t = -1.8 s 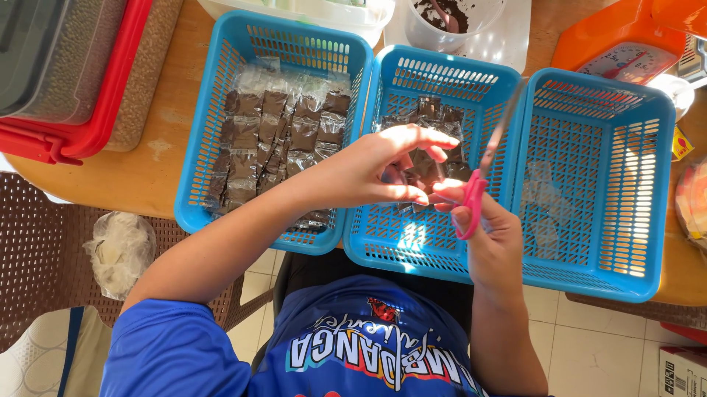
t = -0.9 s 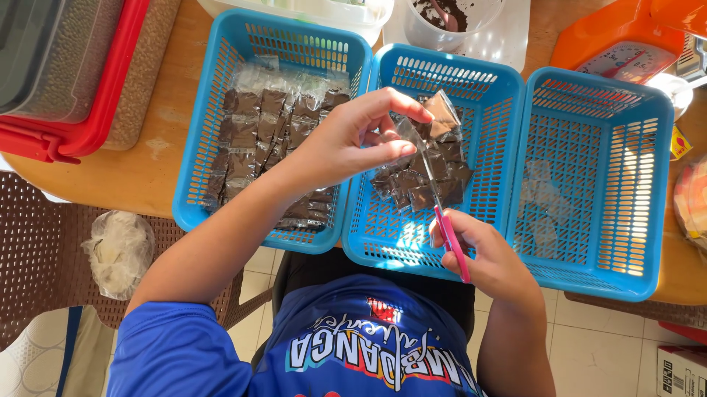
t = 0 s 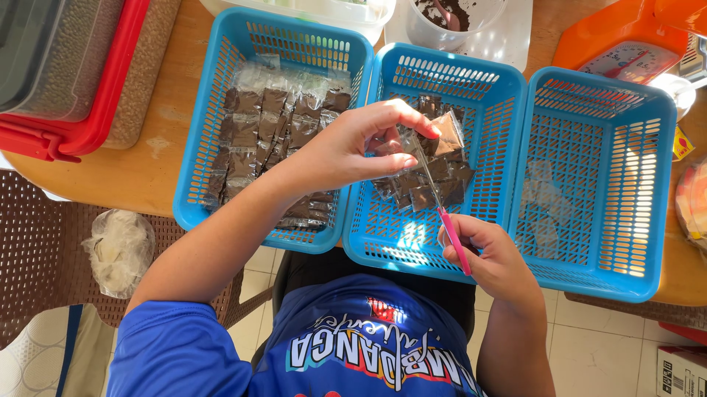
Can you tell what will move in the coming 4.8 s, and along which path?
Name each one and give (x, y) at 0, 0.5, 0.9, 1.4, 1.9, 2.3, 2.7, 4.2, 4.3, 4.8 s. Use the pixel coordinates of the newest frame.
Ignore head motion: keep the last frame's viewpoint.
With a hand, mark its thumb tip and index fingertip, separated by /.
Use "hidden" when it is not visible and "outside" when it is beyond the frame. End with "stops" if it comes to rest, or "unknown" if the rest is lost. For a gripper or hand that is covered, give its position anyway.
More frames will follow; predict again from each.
pink-handled scissors: (440, 206) (440, 205) (453, 198) (458, 183) (613, 178) (565, 185) (584, 186) (514, 166) (517, 163) (500, 164)
strip of brown powder sachets: (431, 137) (433, 147) (410, 148) (424, 177) (567, 178) hidden hidden hidden hidden hidden
strip of brown powder sachets: hidden hidden hidden hidden hidden (239, 146) (239, 146) (445, 160) (445, 159) (418, 161)
left hand: (414, 158)/(434, 132) (416, 170)/(438, 141) (416, 162)/(433, 126) (427, 180)/(445, 144) (352, 133)/(361, 91) (239, 173)/(254, 162) (219, 174)/(237, 167) (437, 169)/(442, 157) (438, 178)/(443, 150) (435, 165)/(458, 151)
right hand: (435, 242)/(449, 260) (435, 240)/(452, 261) (448, 232)/(454, 253) (439, 215)/(432, 202) (580, 200)/(578, 187) (558, 212)/(562, 222) (573, 213)/(575, 212) (492, 204)/(471, 177) (493, 200)/(475, 172) (476, 201)/(459, 178)

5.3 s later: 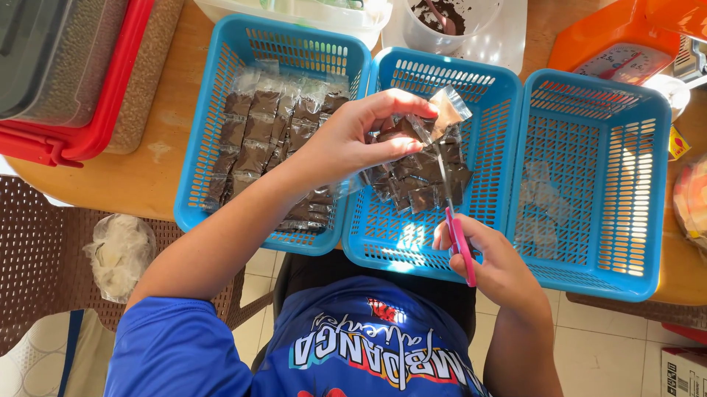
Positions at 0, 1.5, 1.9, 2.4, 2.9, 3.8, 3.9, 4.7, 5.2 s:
pink-handled scissors: (450, 205) (440, 205) (439, 205) (463, 196) (486, 169) (440, 201) stops
strip of brown powder sachets: (403, 138) (409, 147) (408, 150) (401, 152) (420, 174) (408, 130) (407, 132) (409, 137) (409, 141)
left hand: (421, 144)/(434, 109) (420, 168)/(439, 138) (419, 169)/(439, 137) (425, 171)/(442, 113) (428, 199)/(448, 142) (416, 147)/(429, 116) (416, 150)/(431, 119) (416, 155)/(432, 127) (418, 157)/(434, 127)
right hand: (444, 259)/(437, 245) (436, 239)/(451, 261) (436, 239)/(450, 260) (459, 233)/(449, 247) (469, 205)/(446, 191) (438, 254)/(429, 239) (436, 256)/(431, 249) (434, 242)/(446, 256) (433, 239)/(446, 258)

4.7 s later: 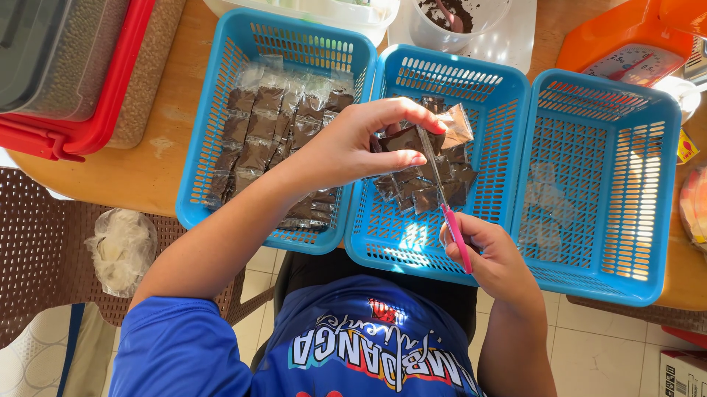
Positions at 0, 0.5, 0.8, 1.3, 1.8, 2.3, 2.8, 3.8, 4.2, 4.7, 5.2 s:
pink-handled scissors: (444, 203) (444, 204) (444, 202) (457, 203) (481, 177) (524, 172) (443, 203) (446, 203) (446, 203) (445, 204) (478, 190)
strip of brown powder sachets: (415, 138) (415, 141) (415, 143) (405, 147) (421, 176) (435, 171) (419, 124) (424, 136) (425, 142) (425, 145) (408, 155)
left hand: (422, 156)/(439, 128) (424, 158)/(441, 128) (425, 163)/(443, 132) (431, 162)/(450, 109) (436, 203)/(457, 150) (435, 191)/(443, 175) (420, 143)/(432, 107) (423, 155)/(440, 126) (425, 159)/(444, 119) (426, 162)/(445, 121) (428, 179)/(449, 133)
right hand: (438, 244)/(450, 258) (437, 241)/(449, 260) (438, 240)/(449, 259) (450, 238)/(451, 255) (458, 216)/(444, 193) (491, 204)/(480, 179) (439, 257)/(434, 247) (441, 240)/(451, 257) (442, 240)/(450, 258) (440, 239)/(450, 257) (455, 231)/(437, 228)

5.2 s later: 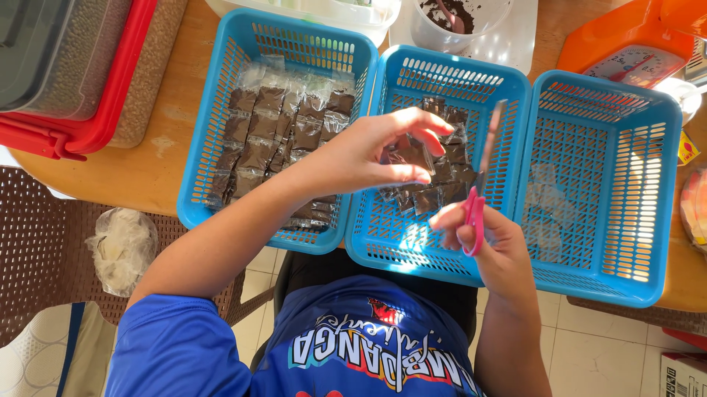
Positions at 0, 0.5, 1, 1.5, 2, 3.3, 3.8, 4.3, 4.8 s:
pink-handled scissors: (478, 190) (498, 173) (511, 173) (443, 207) (442, 206) (465, 194) (478, 185) (584, 186) (577, 187)
strip of brown powder sachets: (409, 154) (430, 174) (440, 150) (432, 123) (435, 138) (414, 157) (436, 182) (551, 201) hidden
strip of brown powder sachets: hidden hidden hidden hidden hidden hidden hidden (305, 124) (299, 145)
left hand: (429, 179)/(450, 133) (427, 198)/(451, 158) (422, 170)/(439, 158) (418, 151)/(434, 125) (419, 159)/(436, 134) (424, 178)/(447, 120) (427, 195)/(459, 149) (309, 177)/(308, 168) (289, 176)/(298, 170)
right hand: (455, 231)/(438, 228) (473, 209)/(456, 189) (481, 203)/(471, 192) (441, 263)/(436, 250) (435, 252)/(450, 262) (452, 234)/(447, 240) (460, 220)/(448, 200) (574, 214)/(573, 224) (565, 212)/(565, 210)

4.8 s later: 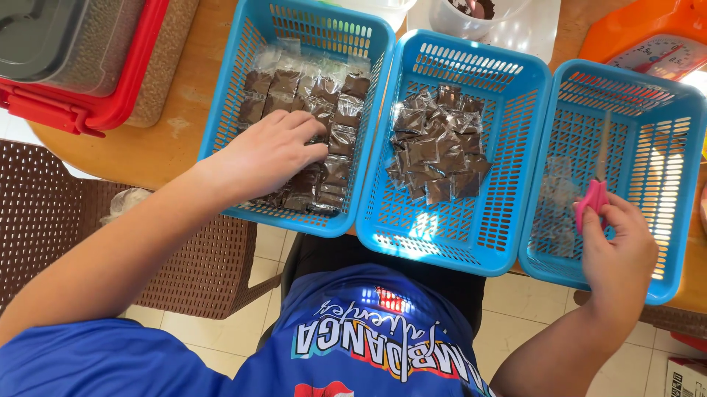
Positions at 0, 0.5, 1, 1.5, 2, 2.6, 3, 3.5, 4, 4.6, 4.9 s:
pink-handled scissors: (599, 182) (595, 186) (531, 161) (530, 166) (463, 194) (455, 189) stops
strip of brown powder sachets: (316, 130) (350, 126) (453, 162) (421, 154) (420, 117) (423, 127) (423, 128) (421, 128) (421, 129) (423, 136) (423, 136)
left hand: (306, 161)/(314, 156) (373, 152)/(354, 138) (451, 178)/(464, 155) (445, 156)/(471, 133) (433, 126)/(456, 90) (436, 138)/(460, 105) (433, 141)/(459, 108) (433, 141)/(458, 107) (433, 144)/(459, 110) stops
right hand: (584, 207)/(584, 206) (564, 209)/(551, 199) (511, 199)/(484, 177) (496, 210)/(489, 185) (461, 240)/(446, 234) (450, 231)/(455, 241) (451, 233)/(455, 244) (452, 234)/(456, 245) (449, 233)/(461, 249) stops

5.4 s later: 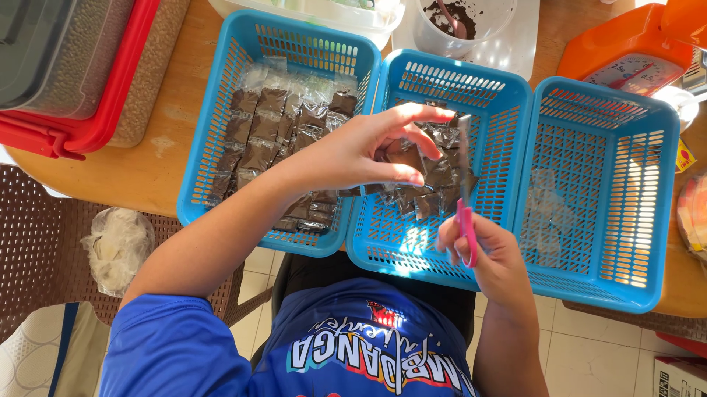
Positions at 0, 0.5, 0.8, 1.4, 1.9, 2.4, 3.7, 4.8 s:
pink-handled scissors: (463, 202) (484, 177) (511, 173) (443, 208) (443, 207) (443, 206) (442, 207) (462, 183)
strip of brown powder sachets: (398, 163) (421, 180) (426, 177) (409, 131) (411, 139) (411, 139) (414, 150) (415, 177)
left hand: (424, 185)/(450, 117) (428, 210)/(459, 141) (422, 198)/(443, 161) (414, 144)/(431, 118) (418, 156)/(439, 127) (417, 158)/(439, 126) (421, 168)/(439, 137) (425, 204)/(455, 151)
right hand: (451, 239)/(441, 248) (465, 215)/(442, 199) (489, 211)/(469, 188) (437, 259)/(431, 244) (439, 245)/(445, 256) (440, 244)/(449, 259) (437, 241)/(449, 262) (447, 215)/(435, 203)

